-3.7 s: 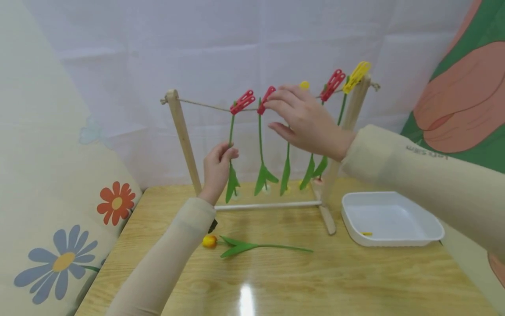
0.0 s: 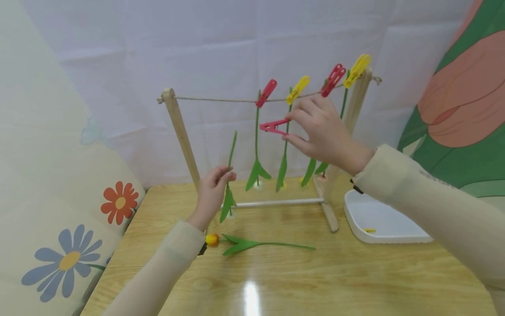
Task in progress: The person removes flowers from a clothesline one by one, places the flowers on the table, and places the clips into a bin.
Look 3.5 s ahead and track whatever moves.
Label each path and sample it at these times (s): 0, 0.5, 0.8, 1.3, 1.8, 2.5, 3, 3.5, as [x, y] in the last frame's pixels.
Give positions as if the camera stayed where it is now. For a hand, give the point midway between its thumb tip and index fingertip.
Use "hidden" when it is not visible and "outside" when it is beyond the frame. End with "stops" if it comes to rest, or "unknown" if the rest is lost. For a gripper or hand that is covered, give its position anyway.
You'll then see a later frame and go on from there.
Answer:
white tulip with green stem: [229, 179] [231, 181] [234, 181] [243, 187] [252, 189] [264, 196] [251, 213] [256, 215]
pinkish-red clothespin: [275, 127] [284, 136] [289, 139] [299, 146] [310, 153] [328, 163] [336, 169] [348, 176]
left hand: [234, 171] [238, 175] [241, 179] [249, 190] [254, 194] [263, 200] [265, 208] [266, 214]
right hand: [288, 127] [297, 136] [302, 141] [312, 148] [322, 155] [341, 166] [348, 174] [360, 181]

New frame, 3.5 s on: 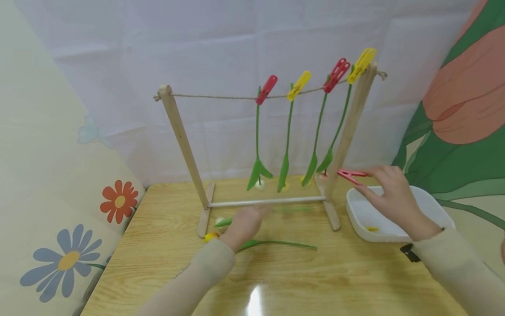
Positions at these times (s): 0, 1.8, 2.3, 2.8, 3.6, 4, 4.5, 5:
white tulip with green stem: [256, 215] [256, 235] [256, 236] [254, 236] [260, 240] stops
pinkish-red clothespin: [351, 176] [369, 215] [367, 222] stops
left hand: [266, 213] [279, 242] [278, 247] [276, 243] [268, 217] [261, 197] [257, 178] [258, 162]
right hand: [363, 181] [381, 220] [375, 226] [376, 226] [360, 210] [357, 202] [347, 200] [340, 200]

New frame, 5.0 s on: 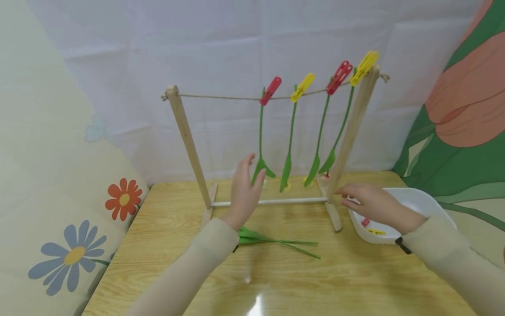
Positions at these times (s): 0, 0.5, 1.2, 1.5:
left hand: [262, 161] [264, 146] [268, 147] [267, 150]
right hand: [342, 201] [332, 186] [302, 150] [290, 115]

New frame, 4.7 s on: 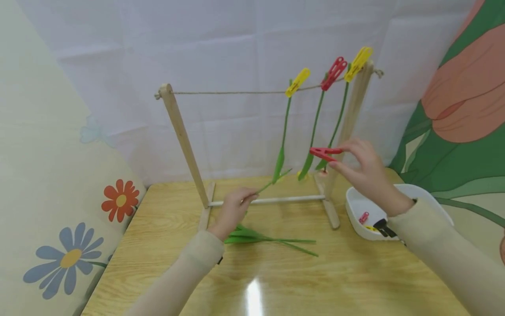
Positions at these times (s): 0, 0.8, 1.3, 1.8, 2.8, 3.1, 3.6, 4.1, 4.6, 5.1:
white tulip with green stem: [252, 195] [263, 212] [266, 221] [268, 226] [271, 234] [273, 233] [271, 230] stops
red clothespin: [325, 154] [339, 171] [346, 177] [358, 184] [360, 193] [356, 196] [352, 199] [354, 202] [358, 207] [358, 207]
left hand: [261, 198] [269, 216] [277, 228] [281, 234] [283, 244] [285, 247] [283, 242] [278, 240] [275, 234] [276, 217]
right hand: [338, 159] [349, 175] [355, 182] [366, 187] [367, 196] [363, 200] [356, 203] [357, 205] [362, 198] [367, 194]

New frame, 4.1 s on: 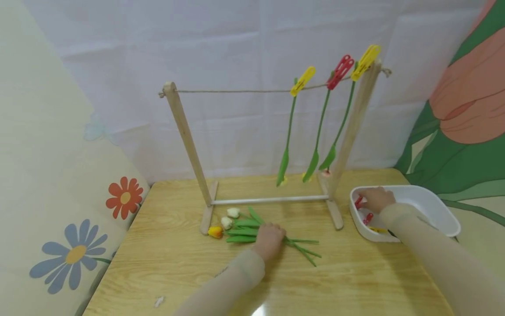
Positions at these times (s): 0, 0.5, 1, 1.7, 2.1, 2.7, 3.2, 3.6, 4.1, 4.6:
left hand: [281, 240] [278, 233] [279, 217] [275, 208] [277, 200] [283, 179] [287, 165] [287, 151] [289, 138] [296, 133]
right hand: [362, 206] [367, 198] [372, 195] [371, 193] [371, 192] [369, 190] [358, 191] [352, 194] [348, 197] [345, 193]

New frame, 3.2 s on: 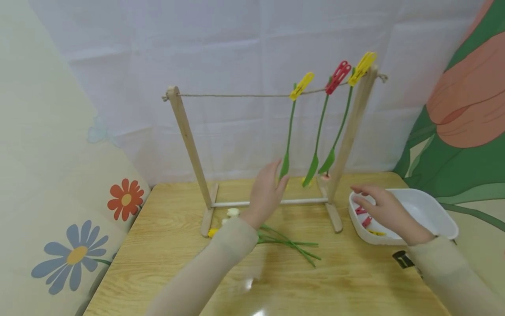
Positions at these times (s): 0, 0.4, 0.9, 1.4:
left hand: [287, 167] [287, 153] [288, 141] [296, 136]
right hand: [356, 193] [350, 196] [346, 199] [343, 195]

